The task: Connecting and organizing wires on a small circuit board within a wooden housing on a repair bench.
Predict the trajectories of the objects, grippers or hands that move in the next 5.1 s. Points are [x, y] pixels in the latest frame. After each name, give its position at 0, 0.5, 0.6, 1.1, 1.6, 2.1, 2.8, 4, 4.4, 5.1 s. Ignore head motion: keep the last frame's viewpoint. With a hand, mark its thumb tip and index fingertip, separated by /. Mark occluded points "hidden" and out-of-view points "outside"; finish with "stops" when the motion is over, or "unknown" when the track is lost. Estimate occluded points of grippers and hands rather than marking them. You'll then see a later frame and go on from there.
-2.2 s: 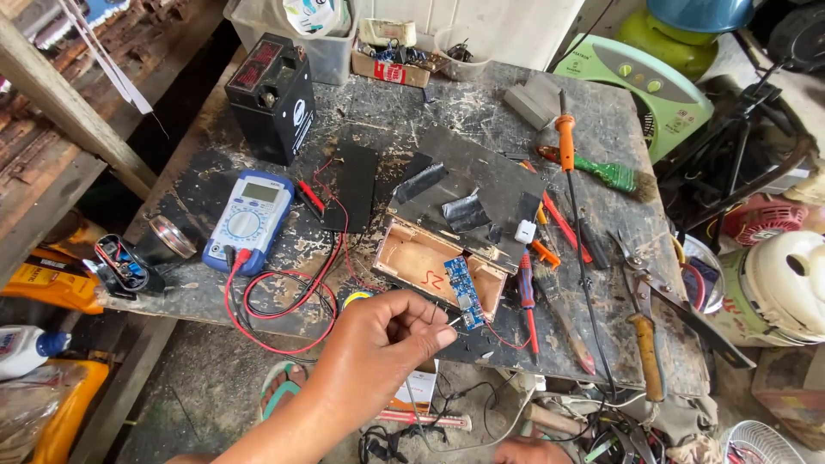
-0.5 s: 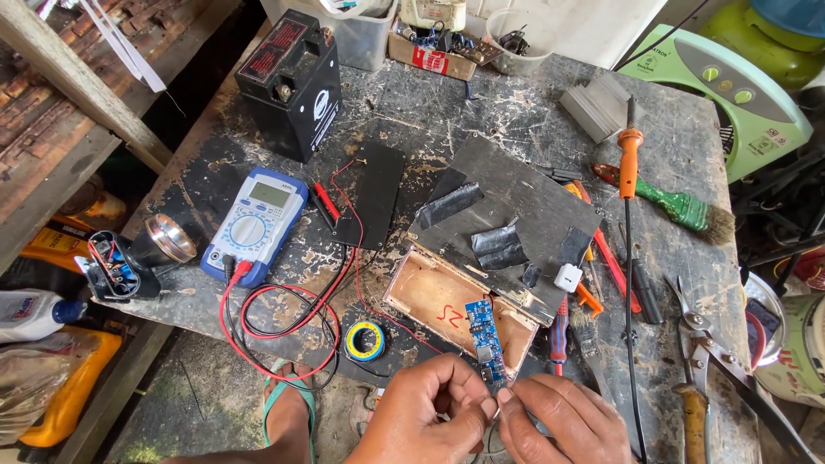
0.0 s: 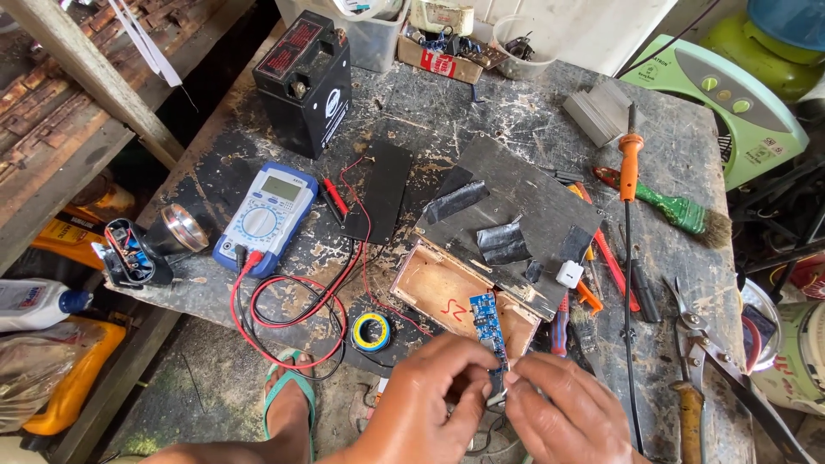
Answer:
small blue circuit board: [489, 330] [492, 320] [494, 323] [495, 346] [491, 344] [481, 340] [476, 339] [464, 337] stops
thin grey cable: [495, 398] [485, 406] [482, 410] [466, 403] [468, 400] [466, 399] [459, 375] [448, 392] [442, 393] [440, 400]
left hand: [474, 384]/[494, 374] [482, 334]/[477, 355] [486, 339]/[478, 354] [476, 336]/[484, 333] [465, 341]/[481, 343] [466, 338]/[480, 341] [453, 354]/[459, 349] [441, 338]/[444, 336] stops
right hand: [506, 389]/[516, 390] [518, 346]/[510, 346] [518, 344]/[511, 346] [509, 347]/[496, 347] [509, 346]/[496, 353] [504, 340]/[498, 346] [487, 347]/[482, 349] [481, 328]/[464, 333] stops

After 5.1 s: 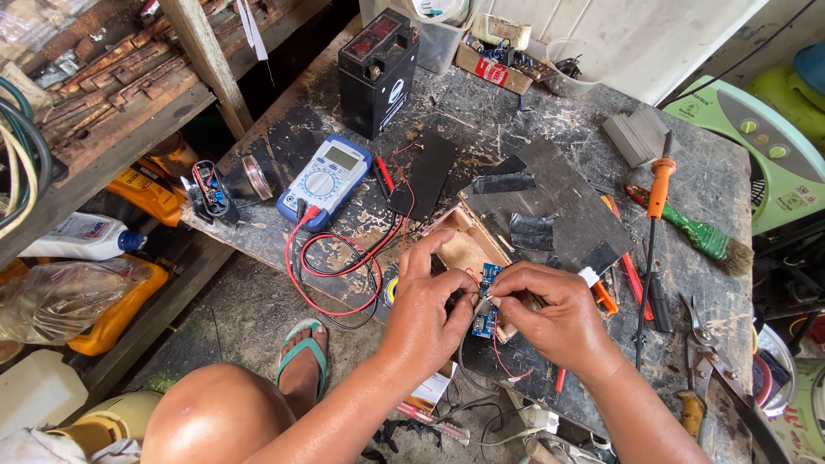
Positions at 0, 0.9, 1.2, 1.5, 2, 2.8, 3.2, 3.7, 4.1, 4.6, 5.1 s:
small blue circuit board: [487, 302] [488, 302] [487, 302] [488, 303] [489, 303] [489, 302] [492, 303] [507, 310] [532, 311] [537, 304] [530, 315]
thin grey cable: [462, 348] [460, 350] [459, 350] [461, 350] [462, 350] [463, 350] [464, 350] [499, 323] [495, 386] [506, 352] [506, 349]
wooden box with black hinged lid: [503, 244] [504, 243] [504, 243] [505, 244] [506, 244] [506, 244] [507, 245] [510, 245] [518, 255] [526, 259] [523, 260]
left hand: [469, 299]/[472, 295] [466, 300]/[471, 295] [467, 299]/[470, 296] [467, 300]/[470, 297] [467, 300]/[470, 297] [468, 300]/[471, 297] [471, 299]/[474, 296] [482, 318]/[489, 312] [505, 320]/[514, 312] [518, 310]/[528, 303] [510, 301]/[522, 302]
right hand: [503, 296]/[493, 296] [502, 297]/[489, 297] [501, 297]/[488, 297] [502, 296]/[489, 295] [502, 298]/[490, 295] [500, 294]/[490, 294] [503, 297]/[492, 298] [521, 316]/[513, 310] [549, 318]/[541, 313] [556, 303]/[545, 301] [550, 302]/[540, 301]

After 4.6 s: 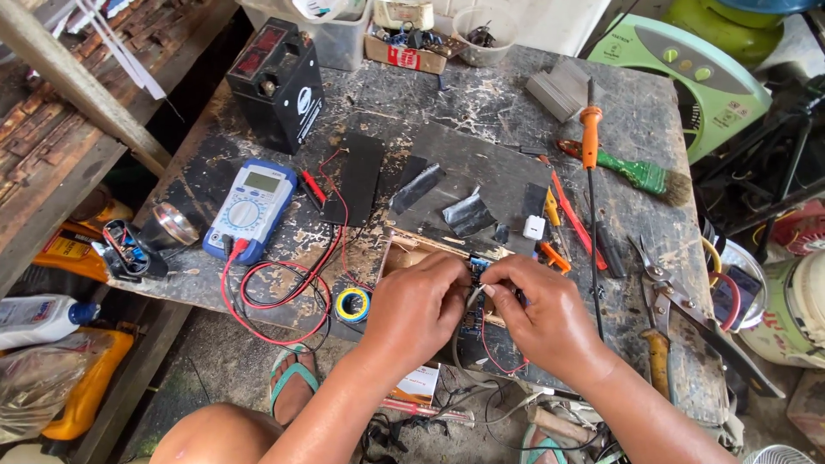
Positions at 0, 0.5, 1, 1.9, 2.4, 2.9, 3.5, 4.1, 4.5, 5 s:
small blue circuit board: [476, 286] [472, 299] [471, 298] [466, 300] [467, 303] [469, 299] [462, 298] stops
thin grey cable: [455, 342] [454, 339] [449, 340] [445, 347] [444, 345] [446, 337] [441, 339] [435, 342] stops
left hand: [460, 296]/[466, 288] [451, 289]/[462, 288] [452, 282]/[459, 290] [445, 289]/[453, 293] [448, 290]/[455, 293] [448, 289]/[451, 291] [445, 280]/[446, 291] stops
right hand: [494, 281]/[482, 282] [488, 282]/[477, 282] [483, 280]/[472, 283] [473, 284]/[464, 291] [477, 291]/[470, 294] [478, 285]/[472, 288] [477, 287]/[464, 289] [472, 283]/[465, 289] stops

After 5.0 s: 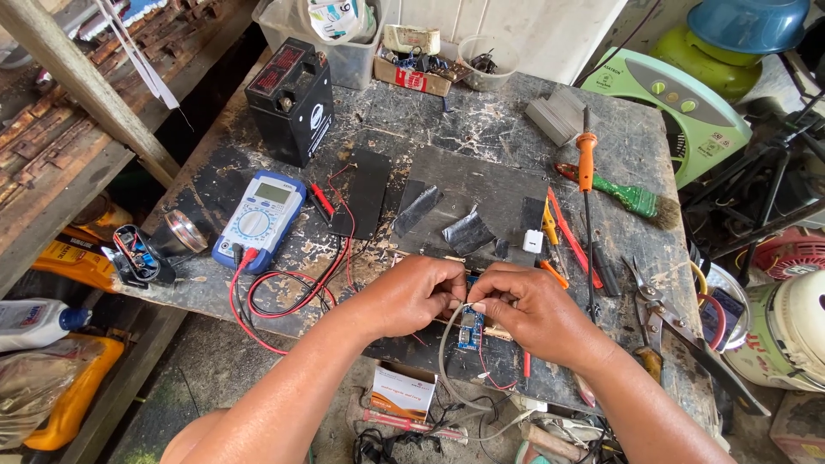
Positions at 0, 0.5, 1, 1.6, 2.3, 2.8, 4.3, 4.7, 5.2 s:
left hand: [451, 295]/[452, 305] [450, 295]/[452, 305] [450, 295]/[450, 306] [451, 296]/[453, 305] [450, 308]/[450, 308] [444, 311]/[449, 307] [441, 306]/[448, 305] [449, 303]/[450, 304] [449, 305]/[450, 307]

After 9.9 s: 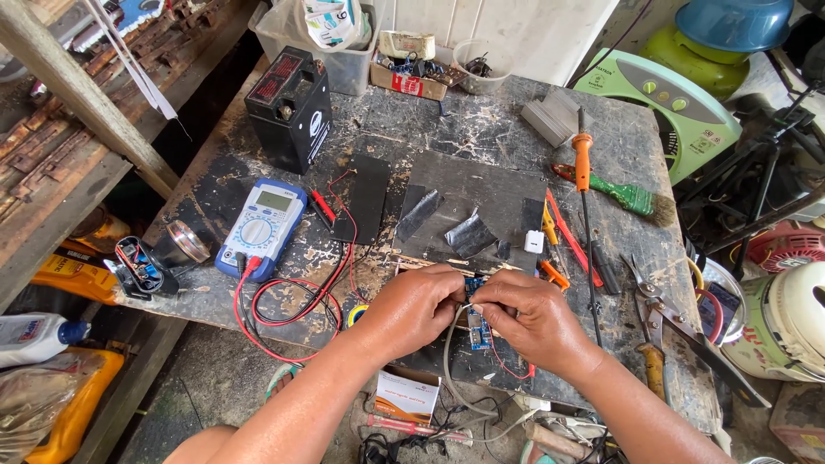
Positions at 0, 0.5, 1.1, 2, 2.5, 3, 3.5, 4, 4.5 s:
small blue circuit board: [477, 313] [477, 314] [472, 312] [475, 312] [477, 312] [490, 305] [494, 294] stops
thin grey cable: [446, 358] [445, 359] [439, 359] [444, 357] [448, 356] [473, 352] [488, 323] [488, 322] [490, 316]
left hand: [449, 303]/[455, 305] [448, 305]/[450, 306] [446, 306]/[446, 307] [443, 305]/[446, 308] [449, 307]/[452, 309] [467, 311]/[473, 309] [475, 311]/[484, 305] [483, 311]/[487, 304] [475, 309]/[483, 300]
right hand: [482, 300]/[470, 304] [481, 301]/[467, 303] [476, 308]/[471, 303] [482, 307]/[473, 299] [483, 308]/[478, 304] [499, 309]/[495, 300] [502, 317]/[502, 302] [507, 311]/[504, 306] [510, 308]/[506, 304]

